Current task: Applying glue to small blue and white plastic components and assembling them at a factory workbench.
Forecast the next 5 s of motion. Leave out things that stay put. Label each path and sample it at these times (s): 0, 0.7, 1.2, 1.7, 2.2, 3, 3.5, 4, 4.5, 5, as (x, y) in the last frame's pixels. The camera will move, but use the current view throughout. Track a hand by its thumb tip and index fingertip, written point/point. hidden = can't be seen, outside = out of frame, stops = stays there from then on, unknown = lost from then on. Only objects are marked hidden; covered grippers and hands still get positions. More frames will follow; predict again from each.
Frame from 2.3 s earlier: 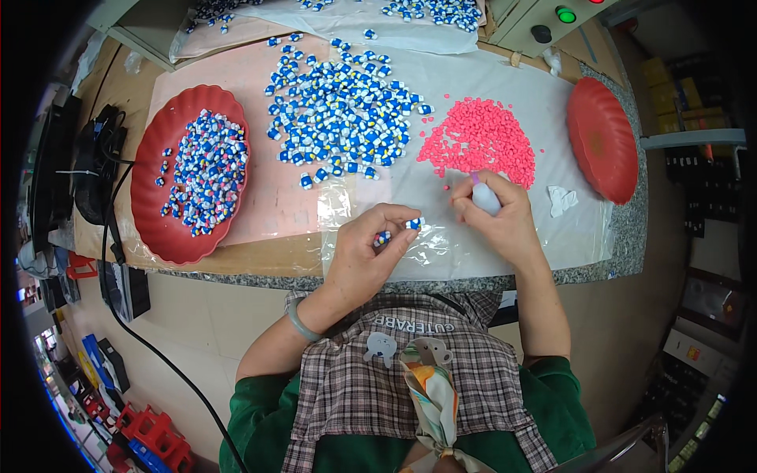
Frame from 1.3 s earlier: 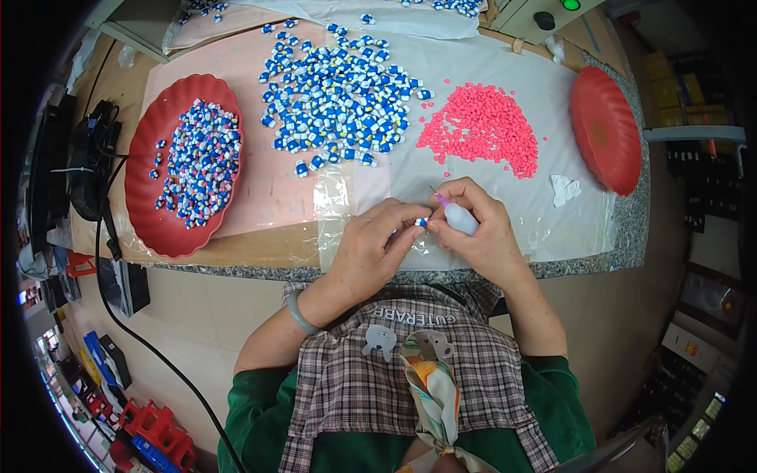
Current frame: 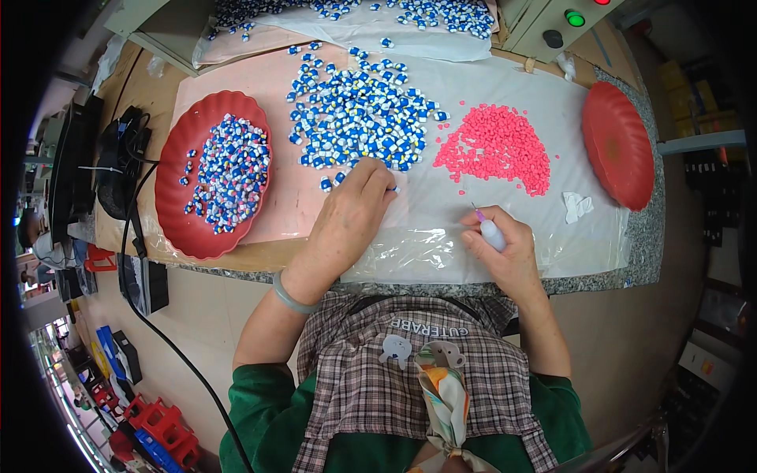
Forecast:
small glue bottle with purple nozzle: (491, 233) (518, 219) (517, 229) (506, 241) (504, 243) (485, 200) (481, 195) (517, 207) (514, 210) (511, 211)
handful of blue and white plastic components: (390, 189) (427, 223) (423, 226) (422, 230) (422, 231) (410, 235) (413, 233) (417, 232) stops
tiny pink plastic piece: (461, 193) (461, 193) (461, 193) (461, 193) (461, 193) (461, 193) (467, 200) (473, 207) (479, 215) (477, 214)
left hand: (390, 193)/(388, 183) (421, 216)/(428, 216) (428, 231)/(436, 216) (430, 233)/(440, 219) (431, 234)/(440, 222) (418, 239)/(426, 226) (421, 237)/(433, 218) (421, 236)/(435, 224) (424, 239)/(438, 226) (426, 240)/(439, 225)
right hand: (465, 234)/(469, 221) (508, 220)/(509, 200) (522, 228)/(528, 194) (504, 245)/(522, 205) (495, 245)/(516, 208) (476, 198)/(480, 187) (479, 201)/(480, 187) (487, 211)/(495, 211) (485, 215)/(482, 210) (482, 216)/(480, 211)

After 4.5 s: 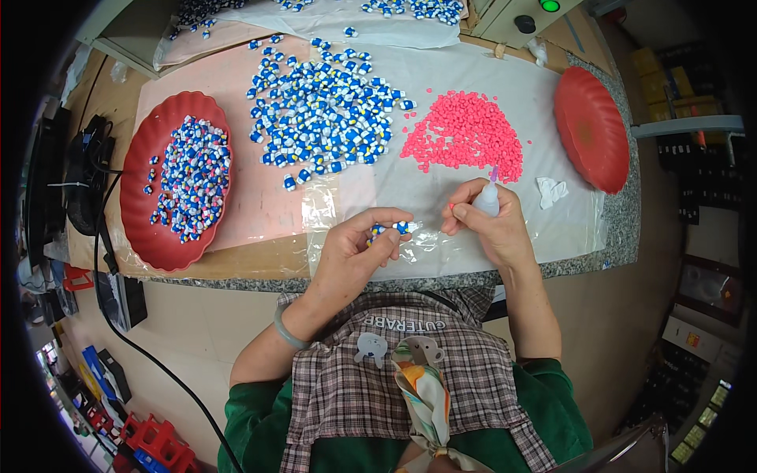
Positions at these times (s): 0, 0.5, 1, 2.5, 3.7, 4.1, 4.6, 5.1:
small glue bottle with purple nozzle: (487, 199) (484, 200) (485, 200) (446, 229) (478, 223) (485, 218) (498, 232) (488, 238)
handful of blue and white plastic components: (389, 229) (390, 229) (389, 230) (395, 226) (336, 180) (380, 220) (398, 235) (398, 239)
tiny pink plastic piece: (451, 206) (449, 205) (448, 205) (415, 222) hidden hidden hidden hidden
left hand: (395, 234)/(408, 220) (397, 235)/(409, 219) (398, 234)/(409, 219) (398, 233)/(408, 217) (344, 183)/(343, 172) (392, 215)/(403, 209) (414, 241)/(416, 222) (418, 243)/(417, 226)
right hand: (457, 205)/(453, 200) (454, 206)/(451, 201) (450, 208)/(449, 204) (417, 232)/(430, 216) (453, 226)/(460, 212) (472, 220)/(478, 199) (496, 230)/(509, 190) (484, 241)/(504, 196)

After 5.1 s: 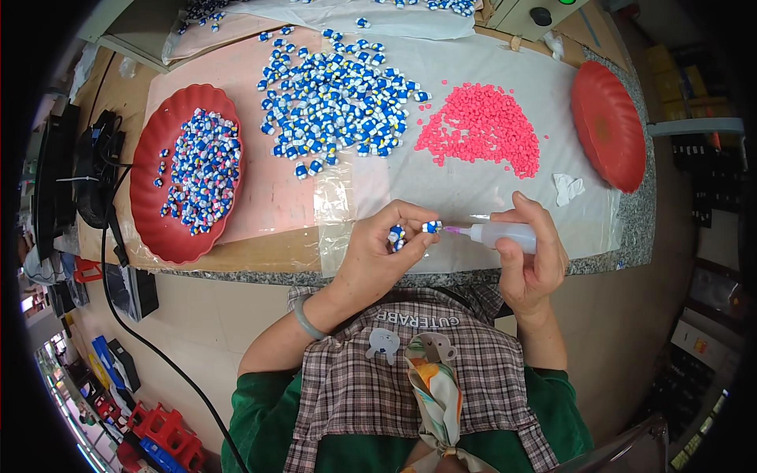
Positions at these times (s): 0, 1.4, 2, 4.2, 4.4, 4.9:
small glue bottle with purple nozzle: (504, 235) (463, 174) (480, 193) (495, 212) (512, 206) (514, 235)
left hand: (432, 238)/(432, 220) (426, 237)/(430, 220) (424, 234)/(428, 216) (398, 212)/(417, 208) (417, 223)/(432, 214) (431, 238)/(439, 216)
right hand: (500, 238)/(520, 191) (451, 172)/(456, 163) (454, 200)/(456, 197) (483, 212)/(488, 185) (497, 211)/(508, 183) (502, 235)/(525, 191)

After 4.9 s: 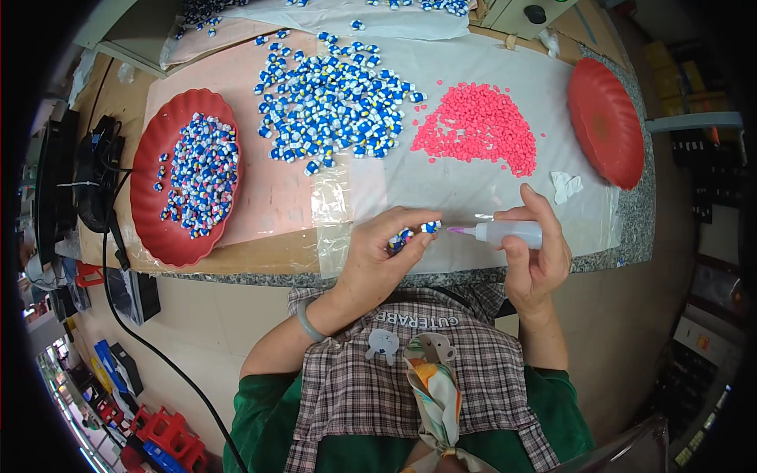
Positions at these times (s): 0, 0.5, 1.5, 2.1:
small glue bottle with purple nozzle: (510, 234) (501, 238) (461, 170) (534, 167)
left hand: (428, 238)/(436, 216) (427, 239)/(437, 217) (414, 238)/(426, 219) (412, 239)/(427, 221)
right hand: (498, 234)/(521, 189) (486, 241)/(514, 193) (452, 171)/(457, 158) (517, 162)/(521, 152)

